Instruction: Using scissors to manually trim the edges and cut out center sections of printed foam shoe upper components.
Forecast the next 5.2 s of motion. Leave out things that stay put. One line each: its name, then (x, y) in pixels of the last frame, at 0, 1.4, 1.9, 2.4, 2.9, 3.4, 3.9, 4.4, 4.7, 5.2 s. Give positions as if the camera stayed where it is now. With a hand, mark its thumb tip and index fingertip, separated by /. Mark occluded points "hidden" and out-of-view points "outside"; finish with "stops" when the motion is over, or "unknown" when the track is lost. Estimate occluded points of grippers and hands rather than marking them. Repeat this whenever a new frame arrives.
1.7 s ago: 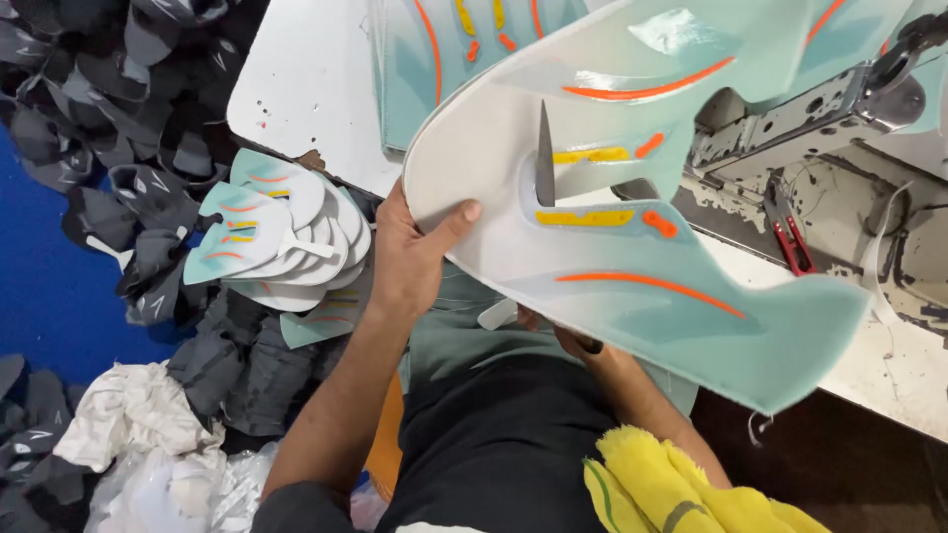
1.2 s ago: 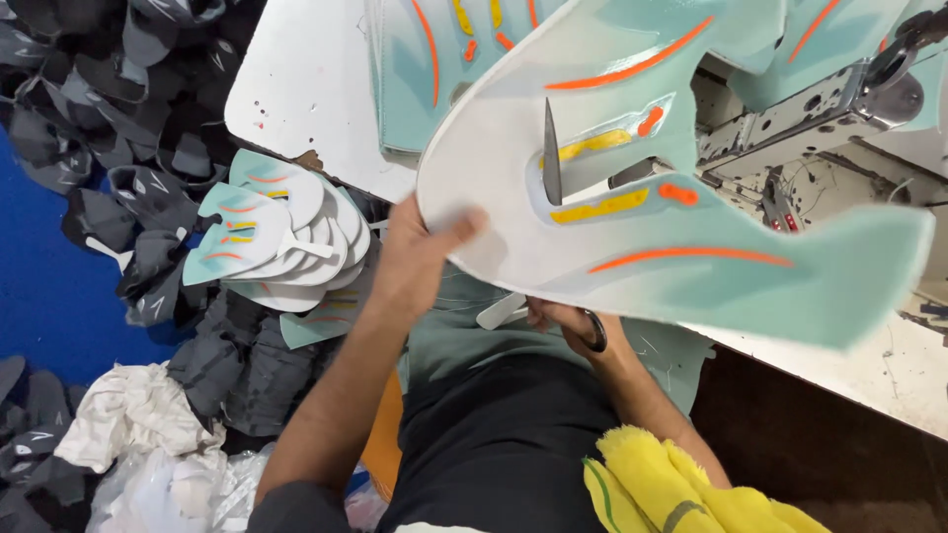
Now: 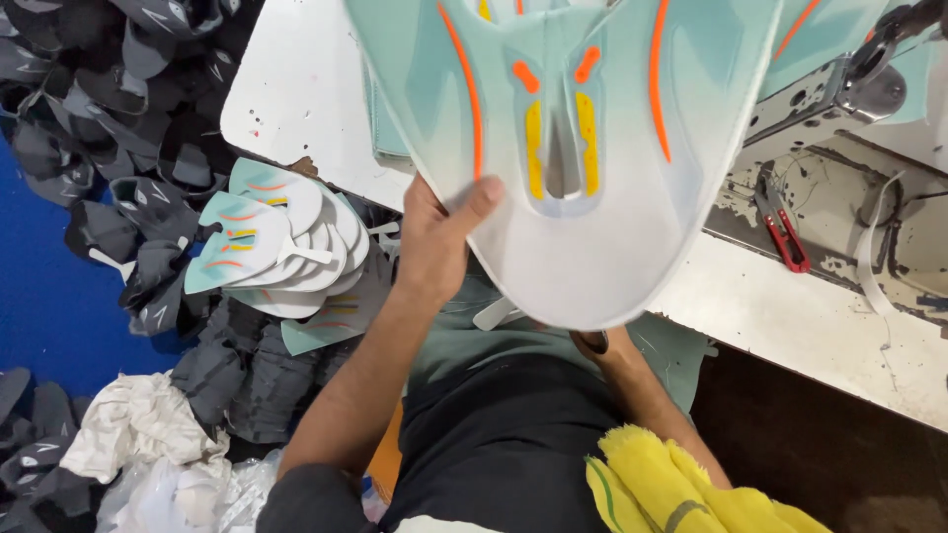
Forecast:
large black-handled scissors: (563, 175) (565, 217) (576, 226) (588, 225) (551, 232) (591, 228) (601, 229) (566, 225) (565, 213) (576, 232)
mint and white foam shoe upper: (563, 133) (580, 208) (576, 244) (555, 265) (315, 117) (272, 270) stops
mint and white foam shoe upper: (382, 118) (382, 118) (382, 118) (382, 118) (382, 118) (382, 118) (492, 20) (468, 73) (515, 110) (546, 135)
left hand: (498, 194)/(494, 165) (515, 220)/(517, 191) (518, 232)/(516, 204) (512, 231)/(522, 196) (276, 186)/(251, 160) (233, 250)/(191, 276) (459, 90)/(386, 41) (419, 151)/(395, 113) (448, 171)/(435, 134) (478, 187)/(464, 149)
right hand: (551, 283)/(542, 274) (574, 286)/(567, 275) (575, 308)/(569, 295) (568, 292)/(561, 274) (549, 288)/(549, 286) (568, 271)/(566, 283) (575, 272)/(573, 284) (553, 295)/(544, 294) (549, 316)/(537, 282) (557, 292)/(558, 264)

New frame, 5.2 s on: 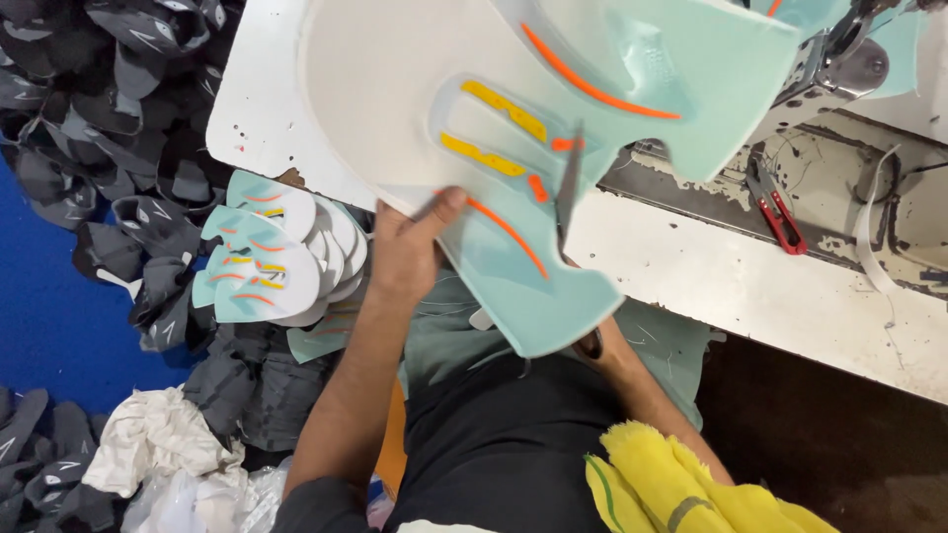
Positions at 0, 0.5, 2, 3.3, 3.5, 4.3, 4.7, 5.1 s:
large black-handled scissors: (564, 230) (563, 241) (550, 252) (526, 198) (525, 194) (523, 184) (526, 195) (535, 176)
mint and white foam shoe upper: (511, 136) (520, 146) (538, 191) (543, 208) (540, 216) (556, 176) (561, 182) (541, 128)
left hand: (455, 192)/(441, 155) (462, 188)/(425, 140) (468, 179)/(453, 135) (456, 203)/(444, 160) (451, 195)/(433, 143) (447, 212)/(428, 167) (445, 215)/(435, 177) (473, 236)/(463, 189)
right hand: (548, 290)/(549, 262) (563, 301)/(550, 284) (538, 305)/(540, 305) (533, 295)/(533, 249) (516, 294)/(516, 250) (527, 292)/(522, 277) (531, 298)/(525, 296) (530, 292)/(528, 277)

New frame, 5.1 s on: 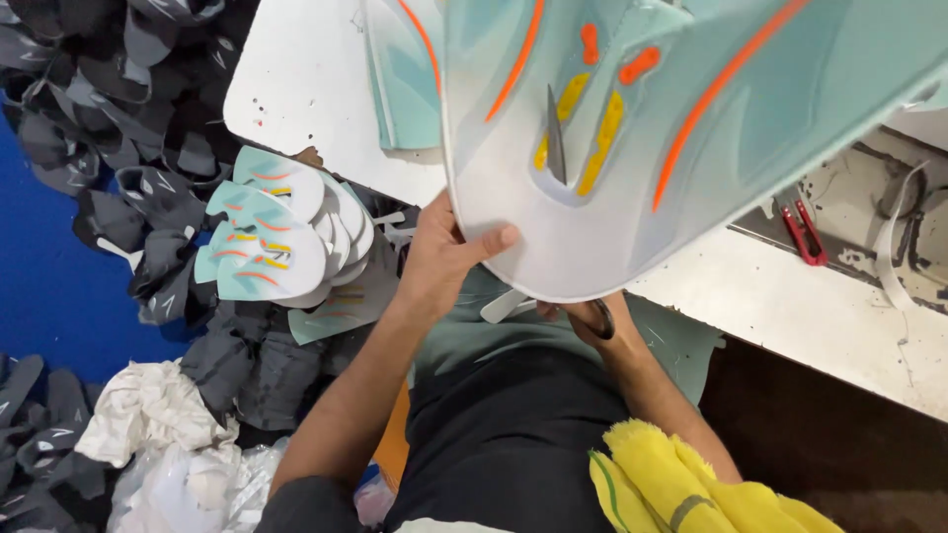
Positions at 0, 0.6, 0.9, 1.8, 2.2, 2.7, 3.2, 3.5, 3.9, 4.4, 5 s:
large black-handled scissors: (560, 170) (566, 164) (564, 181) (583, 200) (587, 207) (586, 215) (595, 199) (593, 218) (560, 223) (598, 211) (608, 213)
mint and white foam shoe upper: (592, 118) (573, 117) (571, 150) (593, 196) (600, 210) (595, 225) (566, 236) (571, 253) (177, 116) (277, 240) (277, 240)
mint and white foam shoe upper: (412, 52) (412, 52) (412, 52) (412, 52) (412, 52) (412, 52) (412, 52) (412, 52) (412, 52) (412, 52) outside
left hand: (502, 225)/(493, 178) (495, 179)/(491, 157) (512, 187)/(509, 158) (524, 207)/(526, 183) (529, 210)/(532, 187) (524, 206)/(529, 183) (518, 194)/(524, 149) (529, 218)/(538, 181) (149, 179)/(110, 167) (335, 140)/(255, 121) (444, 38)/(389, 13)
right hand: (547, 286)/(545, 272) (558, 296)/(552, 291) (562, 292)/(556, 286) (592, 286)/(586, 277) (595, 290)/(591, 279) (596, 299)/(592, 285) (581, 272)/(577, 254) (579, 270)/(576, 250) (549, 275)/(551, 279) (572, 258)/(570, 271) (583, 260)/(580, 272)

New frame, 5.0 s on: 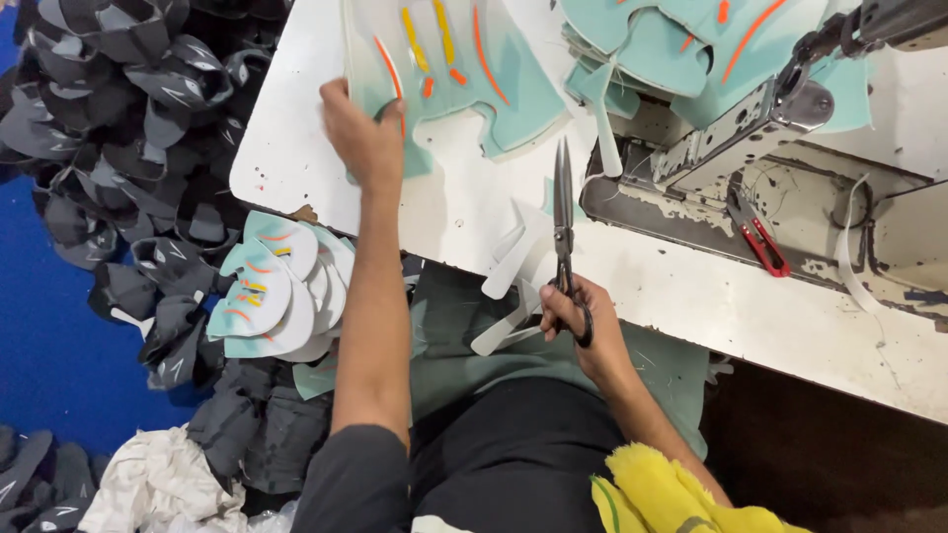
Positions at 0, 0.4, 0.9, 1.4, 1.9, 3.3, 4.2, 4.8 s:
large black-handled scissors: (564, 244) (550, 250) (532, 248) (545, 249) (553, 261) (562, 270) (556, 270) (543, 276)
mint and white foam shoe upper: (432, 47) (383, 115) (433, 132) (462, 148) (487, 165) (528, 192) (529, 213) (518, 226)
left hand: (403, 103)/(351, 87) (362, 184)/(346, 157) (422, 201)/(401, 166) (448, 214)/(440, 186) (465, 226)/(466, 208) (478, 220)/(476, 200) (482, 236)/(483, 221) (464, 201)/(447, 156)
right hand: (546, 290)/(547, 302) (534, 295)/(535, 309) (526, 346)/(505, 306) (519, 316)/(526, 301) (544, 291)/(540, 295) (567, 323)/(566, 317) (552, 323)/(559, 324) (543, 333)/(514, 304)

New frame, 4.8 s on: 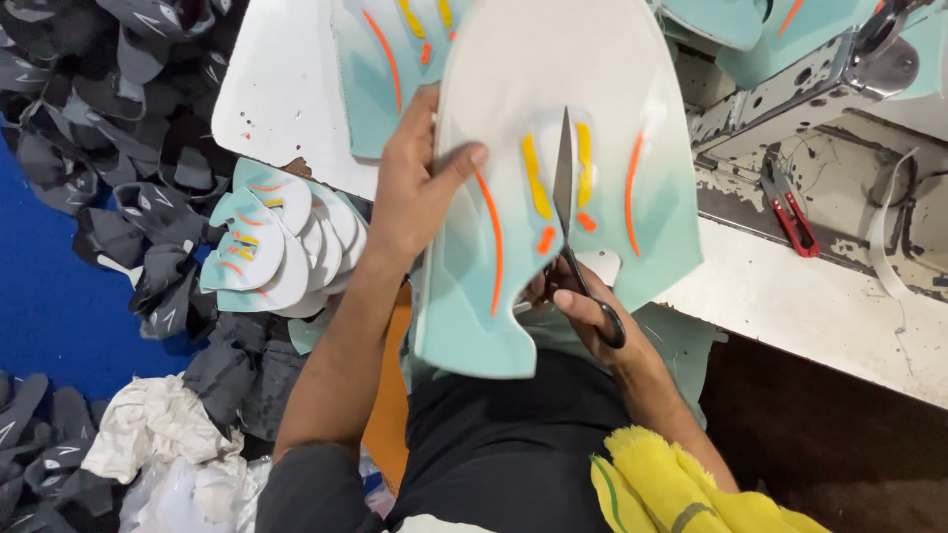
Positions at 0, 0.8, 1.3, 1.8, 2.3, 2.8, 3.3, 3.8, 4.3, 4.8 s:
large black-handled scissors: (566, 237) (566, 244) (555, 240) (559, 231) (550, 179) (545, 164) (561, 157) (551, 171) (562, 180) (558, 158)
mint and white foam shoe upper: (557, 178) (563, 195) (542, 184) (555, 206) (562, 188) (563, 186) (578, 176) (582, 182) (592, 168) (550, 114)
left hand: (486, 147)/(470, 92) (492, 165)/(486, 108) (476, 167)/(468, 114) (489, 187)/(481, 130) (463, 182)/(470, 164) (465, 193)/(460, 156) (452, 184)/(437, 137) (461, 211)/(455, 179) (455, 191)/(438, 134) (495, 241)/(491, 197)
right hand: (564, 299)/(531, 264) (551, 298)/(549, 301) (549, 302)/(533, 308) (540, 292)/(528, 262) (537, 276)/(545, 267) (539, 276)/(547, 262) (558, 285)/(564, 268) (564, 284)/(570, 264) stops

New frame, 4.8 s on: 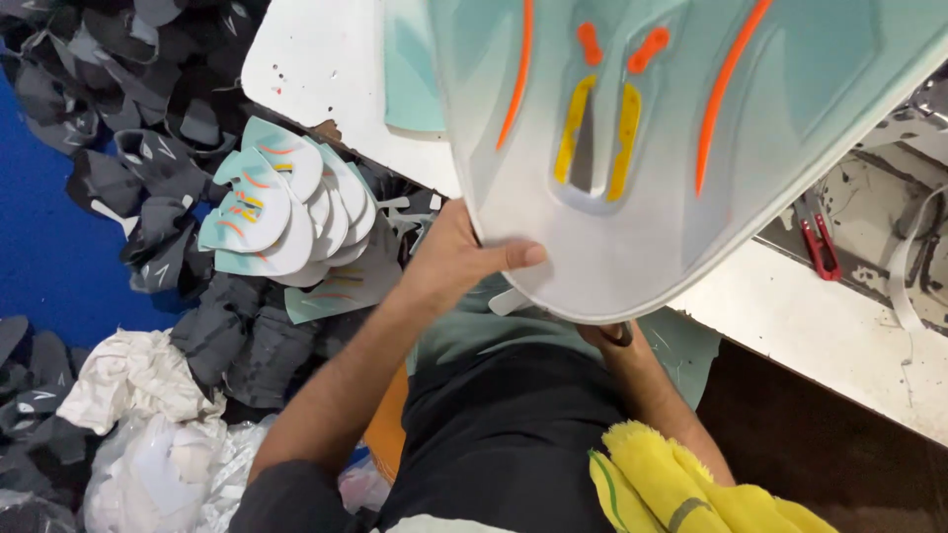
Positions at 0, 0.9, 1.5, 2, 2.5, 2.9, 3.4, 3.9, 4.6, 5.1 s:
large black-handled scissors: (584, 163) (591, 173) (594, 196) (596, 200) (585, 207) (583, 199) (587, 205) (580, 187) (578, 178) (568, 216)
mint and white foam shoe upper: (604, 118) (600, 141) (607, 179) (611, 186) (604, 204) (559, 226) (561, 235) (577, 207) (576, 145) (122, 75)
left hand: (533, 241)/(531, 195) (536, 208)/(537, 181) (533, 191)/(533, 162) (540, 199)/(543, 177) (537, 211)/(544, 193) (509, 203)/(520, 177) (516, 207)/(526, 179) (512, 197)/(511, 176) (499, 175)/(490, 159) (77, 145)/(30, 123)
right hand: (579, 294)/(586, 268) (561, 289)/(571, 253) (565, 284)/(576, 244) (572, 265)/(584, 226) (593, 276)/(604, 242) (598, 273)/(608, 239) (590, 246)/(603, 206) (595, 246)/(606, 207) (593, 260)/(612, 220) (554, 270)/(562, 282)

